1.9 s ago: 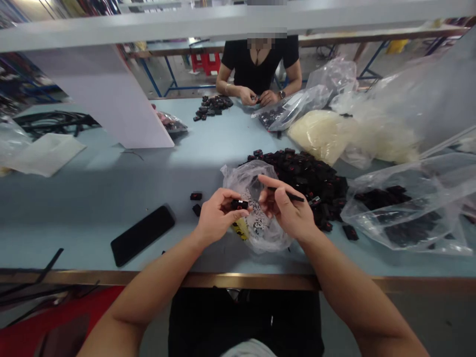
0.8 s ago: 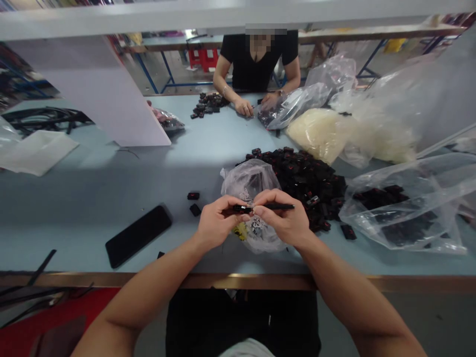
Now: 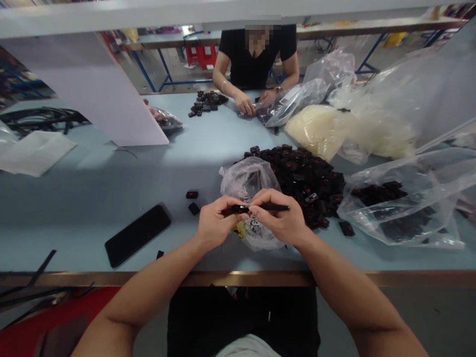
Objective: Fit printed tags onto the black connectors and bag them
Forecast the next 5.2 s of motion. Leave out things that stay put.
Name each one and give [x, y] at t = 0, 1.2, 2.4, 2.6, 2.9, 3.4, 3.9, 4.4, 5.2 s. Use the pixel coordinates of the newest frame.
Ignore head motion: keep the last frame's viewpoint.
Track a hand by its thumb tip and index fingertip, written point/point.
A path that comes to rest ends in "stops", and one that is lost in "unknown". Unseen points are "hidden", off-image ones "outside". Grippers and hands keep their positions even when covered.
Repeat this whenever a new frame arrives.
black tweezers: [271, 207] [271, 209] [276, 205] [264, 211] [313, 176] [300, 183] hidden hidden [271, 198]
black connector: [240, 209] [240, 209] [239, 206] [239, 208] [300, 167] hidden hidden hidden hidden
black connector: [192, 194] [192, 194] [192, 194] [192, 194] [192, 194] [193, 195] [206, 197] [227, 201] [238, 204]
left hand: [251, 214]/[246, 208] [249, 212]/[246, 207] [245, 210]/[241, 202] [244, 211]/[237, 200] [230, 194]/[224, 191] [192, 191]/[192, 190] [194, 191]/[199, 190] [236, 200]/[233, 195] [245, 211]/[243, 201]
right hand: [251, 207]/[253, 212] [252, 208]/[253, 212] [256, 204]/[250, 203] [246, 211]/[244, 210] [296, 166]/[294, 167] [286, 174]/[284, 167] [251, 210]/[251, 210] [258, 210]/[253, 214] [259, 197]/[251, 197]

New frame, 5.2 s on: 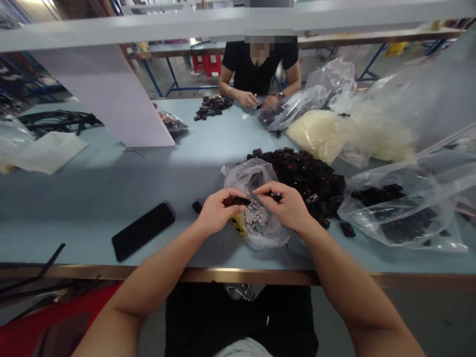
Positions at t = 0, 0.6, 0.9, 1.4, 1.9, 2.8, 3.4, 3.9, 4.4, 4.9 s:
right hand: [261, 196]/[253, 195] [250, 198]/[248, 201] [249, 201]/[249, 205] [249, 202]/[251, 206] [247, 204]/[253, 208] [251, 205]/[251, 208] [259, 210]/[257, 208] [258, 213]/[258, 213] [256, 211]/[257, 213] [255, 210]/[254, 214]

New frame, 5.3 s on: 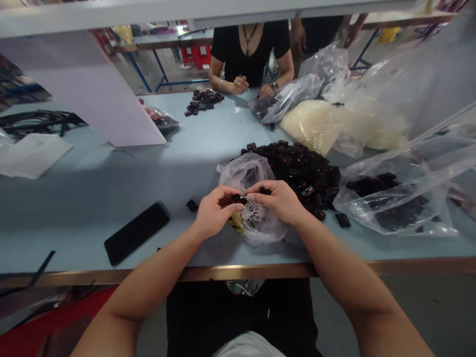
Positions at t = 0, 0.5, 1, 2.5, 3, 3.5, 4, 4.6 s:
black tweezers: [263, 190] [262, 195] [261, 194] [253, 196] [252, 196] [271, 195] [268, 191] [268, 191]
right hand: [246, 197]/[244, 196] [244, 208]/[248, 204] [244, 207]/[245, 201] [241, 207]/[240, 204] [242, 205]/[239, 203] [275, 168]/[258, 190] [251, 192]/[253, 194] [252, 193]/[253, 196]

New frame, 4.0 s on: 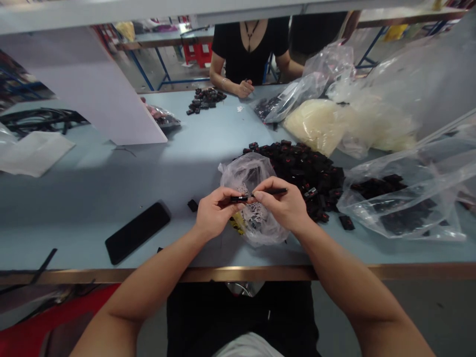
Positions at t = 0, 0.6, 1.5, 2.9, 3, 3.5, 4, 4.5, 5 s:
black tweezers: [271, 192] [270, 192] [271, 193] [274, 189] [268, 193] [300, 174] [300, 177] [300, 180] hidden
black connector: [239, 199] [240, 200] [239, 199] [238, 198] [239, 198] [284, 164] [322, 157] hidden hidden
black connector: [193, 204] [193, 204] [193, 204] [193, 204] [193, 204] [193, 204] [193, 204] [194, 206] [212, 189]
left hand: [246, 205]/[241, 197] [246, 208]/[241, 199] [247, 206]/[240, 198] [245, 204]/[239, 196] [245, 204]/[238, 195] [238, 195]/[229, 188] [202, 178]/[203, 175] [198, 209]/[192, 202] [222, 192]/[220, 185]
right hand: [253, 193]/[255, 195] [254, 194]/[254, 197] [254, 194]/[254, 198] [256, 186]/[251, 189] [251, 192]/[246, 192] [287, 167]/[279, 165] [322, 155]/[320, 152] [286, 168]/[282, 165] [253, 211]/[251, 205]

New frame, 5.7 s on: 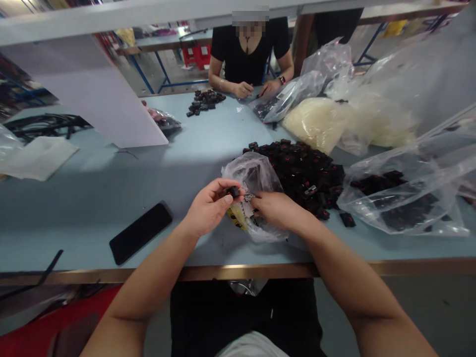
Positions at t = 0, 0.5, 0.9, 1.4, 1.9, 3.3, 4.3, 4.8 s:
black tweezers: hidden hidden [268, 193] [265, 197] [265, 202] [275, 185] [269, 190] [267, 191]
black connector: [234, 191] [235, 194] [241, 197] [246, 197] stops
left hand: [237, 195]/[237, 186] [241, 197]/[237, 187] [244, 203]/[238, 190] [248, 206]/[240, 193] [249, 209]/[245, 196] [245, 202]/[237, 190] [247, 204]/[238, 192] [250, 206]/[240, 194]
right hand: [257, 210]/[256, 209] [258, 202]/[250, 203] [251, 196]/[249, 198] [251, 197]/[250, 204] [251, 200]/[251, 206] [253, 188]/[256, 191] [246, 194]/[248, 197] [244, 196]/[248, 201]

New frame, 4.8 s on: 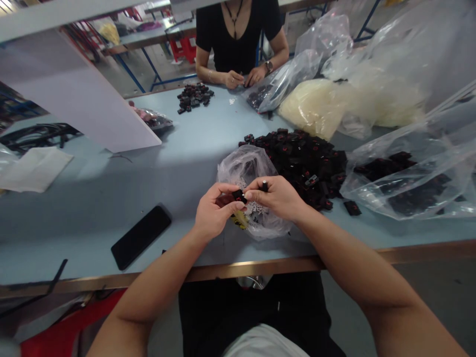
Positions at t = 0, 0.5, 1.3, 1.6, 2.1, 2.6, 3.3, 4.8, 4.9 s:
right hand: [240, 193]/[245, 198] [239, 203]/[248, 200] [239, 198]/[247, 201] [256, 170]/[249, 187] [283, 154]/[262, 183] [250, 191]/[252, 193] [249, 191]/[252, 196] stops

